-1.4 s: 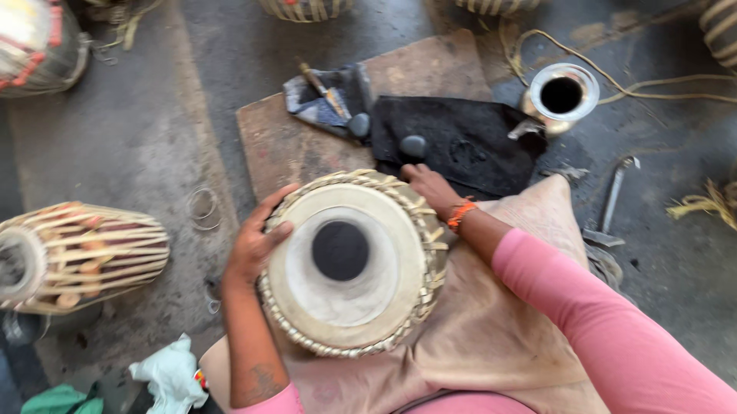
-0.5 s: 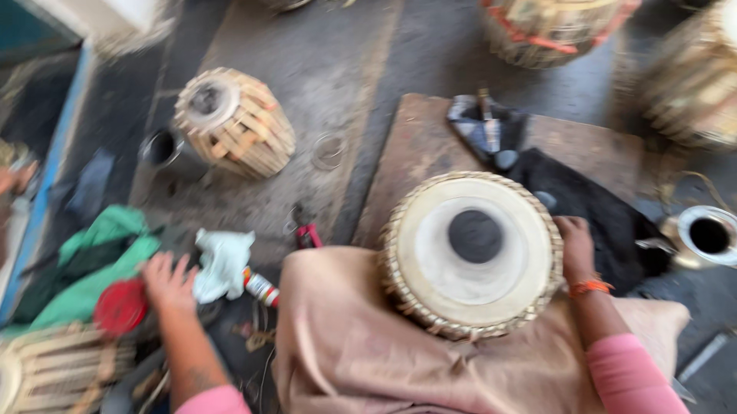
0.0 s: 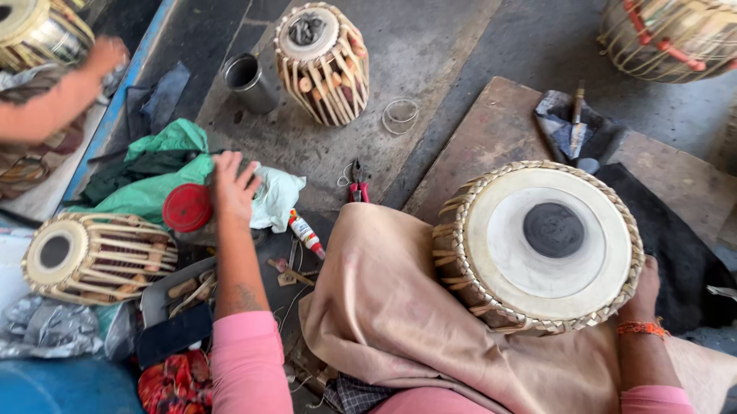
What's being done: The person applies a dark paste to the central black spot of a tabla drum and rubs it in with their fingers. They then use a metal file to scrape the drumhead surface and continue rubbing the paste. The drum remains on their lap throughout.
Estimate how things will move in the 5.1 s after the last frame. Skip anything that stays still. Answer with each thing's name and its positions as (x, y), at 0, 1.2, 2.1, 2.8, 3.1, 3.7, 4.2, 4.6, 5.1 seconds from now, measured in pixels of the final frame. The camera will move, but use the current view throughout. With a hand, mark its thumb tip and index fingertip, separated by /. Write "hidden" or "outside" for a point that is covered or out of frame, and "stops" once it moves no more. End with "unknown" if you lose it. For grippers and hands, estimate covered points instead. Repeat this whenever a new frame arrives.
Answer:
long flexible metal scraping blade: hidden hidden hidden (216, 153) (316, 167) (699, 219) (665, 209) (681, 207) (691, 202)
left hand: (212, 151)/(230, 145) (168, 143)/(178, 151) (260, 173)/(255, 171) (246, 141)/(240, 140) (374, 99)/(392, 85) (675, 221)/(662, 210) (676, 220)/(681, 215) (691, 221)/(714, 212) (699, 212)/(724, 204)
right hand: (640, 244)/(629, 241) (608, 253)/(611, 243) (650, 259)/(640, 244) (623, 276)/(626, 265) (649, 246)/(660, 236) outside outside outside outside

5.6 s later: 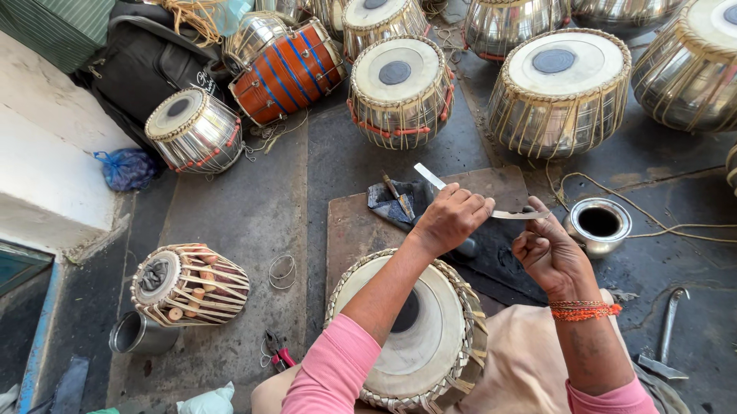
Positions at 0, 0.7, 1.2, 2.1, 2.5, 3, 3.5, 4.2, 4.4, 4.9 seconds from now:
long flexible metal scraping blade: (474, 207) (485, 212) (502, 209) (465, 218) (475, 233) (488, 223) (536, 221) (689, 318) (677, 340) (664, 346)
small lump of dark paste: (527, 210) (530, 196) (532, 185) (511, 248) hidden hidden hidden hidden hidden hidden
left hand: (478, 214)/(488, 201) (488, 219)/(491, 214) (514, 214)/(499, 206) (448, 231)/(453, 222) (477, 239)/(477, 240) (464, 243)/(454, 248) (512, 271)/(515, 269) (637, 344)/(645, 343) (625, 342)/(632, 332) (618, 349)/(618, 352)
right hand: (538, 218)/(532, 198) (542, 201)/(576, 178) (548, 190)/(544, 187) (512, 243)/(504, 234) (539, 224)/(519, 221) (594, 196)/(577, 196) (588, 215)/(584, 209) (686, 348)/(674, 302) (676, 350)/(660, 320) (674, 353)/(667, 342)

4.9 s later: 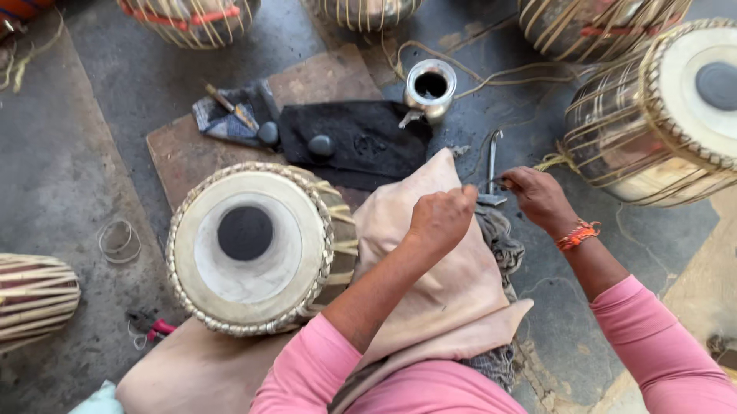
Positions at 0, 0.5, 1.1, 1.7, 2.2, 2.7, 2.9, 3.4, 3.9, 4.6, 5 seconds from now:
long flexible metal scraping blade: (493, 182) (485, 180) (487, 184) (493, 183) (486, 174) (531, 181) (529, 186) (496, 244) (401, 263) (299, 224) (261, 204)
crumpled grey rag: (499, 239) (499, 239) (499, 239) (499, 239) (490, 234) (499, 228) (501, 225) (503, 218) (495, 216) stops
left hand: (463, 196)/(463, 199) (460, 192)/(460, 195) (455, 200)/(456, 199) (461, 203)/(461, 204) (435, 203)/(431, 203) (485, 225)/(481, 223) (484, 233)/(480, 228) (442, 285)/(435, 286) (376, 323)/(379, 330) (277, 312)/(269, 305) (225, 257)/(216, 258)
right hand: (500, 185)/(495, 178) (496, 186)/(490, 179) (490, 189)/(489, 182) (496, 188)/(486, 184) (490, 224)/(495, 222) (495, 214)/(491, 210) (503, 201)/(497, 200) (515, 203)/(515, 205) (447, 133)/(456, 122) (365, 128)/(347, 135) (312, 196)/(306, 192)

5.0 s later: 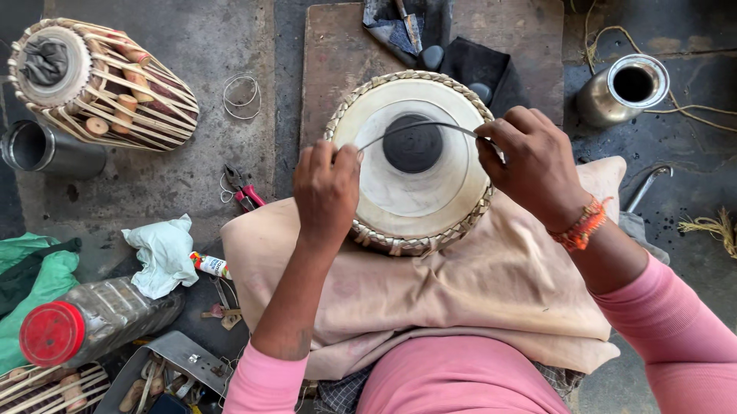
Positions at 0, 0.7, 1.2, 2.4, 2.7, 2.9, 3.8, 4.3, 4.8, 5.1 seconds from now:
long flexible metal scraping blade: (424, 123) (412, 125) (417, 115) (446, 126) (498, 139) (515, 136) (571, 109) (545, 116) (520, 117) (519, 109)
black cloth: (484, 75) (484, 75) (484, 75) (474, 92) (467, 87) (501, 114) (504, 103) stops
left hand: (359, 158)/(353, 154) (356, 174)/(381, 143) (362, 153)/(386, 121) (395, 210)/(392, 198) (438, 231)/(437, 217) (461, 227)/(458, 216) (521, 197)/(514, 186) (513, 191)/(500, 182) (485, 203)/(475, 196) (485, 198)/(475, 190)
right hand: (479, 139)/(477, 133) (460, 177)/(451, 148) (470, 158)/(461, 130) (483, 143)/(484, 127) (488, 127)/(488, 119) (587, 90)/(594, 62) (544, 134)/(547, 132) (528, 102)/(529, 102) (562, 95)/(559, 85) (537, 126)/(538, 114)

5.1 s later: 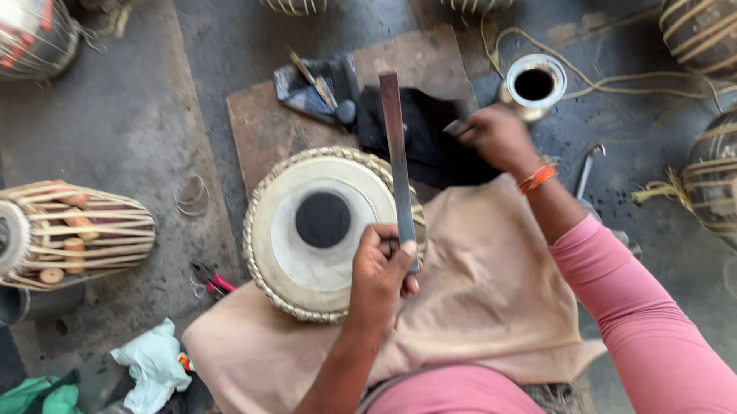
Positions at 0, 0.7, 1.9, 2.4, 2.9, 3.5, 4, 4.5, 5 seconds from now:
tabla drum with black spot and braided rim: (332, 233) (332, 233) (364, 220) (363, 216) (359, 216) (365, 211) (377, 203) (367, 207) (363, 206)
long flexible metal scraping blade: (398, 168) (456, 117) (427, 149) stops
black cloth: (426, 132) (383, 123) stops
left hand: (413, 244)/(404, 236) (461, 224)/(446, 209) (305, 183)/(294, 156) (296, 189)/(288, 165) (286, 167)/(271, 144) (296, 166)/(303, 149) (294, 185)/(291, 171) (296, 168)/(298, 149) (280, 194)/(268, 180)
right hand: (469, 140)/(467, 128) (449, 146)/(445, 127) (363, 260)/(356, 182) (344, 287)/(329, 215) (373, 235)/(361, 175) (331, 279)/(318, 210) (361, 259)/(351, 192) (353, 266)/(333, 204) (364, 266)/(350, 201)

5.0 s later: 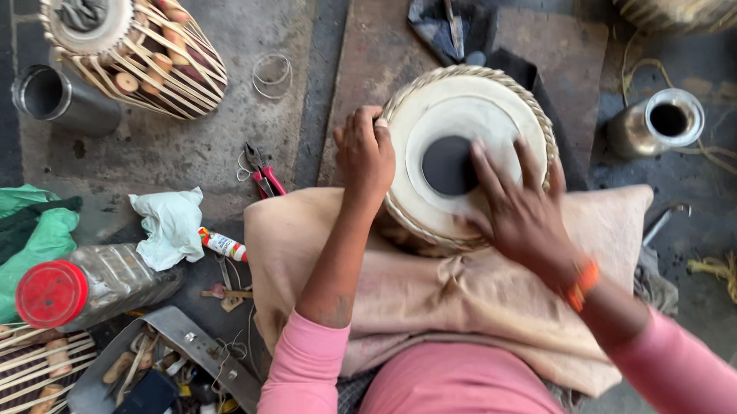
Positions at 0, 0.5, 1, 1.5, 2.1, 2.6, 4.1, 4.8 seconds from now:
left hand: (387, 110)/(378, 91) (389, 95)/(394, 77) (405, 89)/(405, 67) (391, 92)/(392, 82) (400, 88)/(406, 76) (380, 95)/(373, 88) (398, 88)/(401, 72) (375, 111)/(374, 96)
right hand: (452, 214)/(472, 145) (441, 230)/(470, 158) (426, 253)/(442, 182) (422, 226)/(440, 158) (447, 216)/(465, 149) (467, 212)/(484, 141) (453, 234)/(449, 163) (439, 187)/(453, 124)

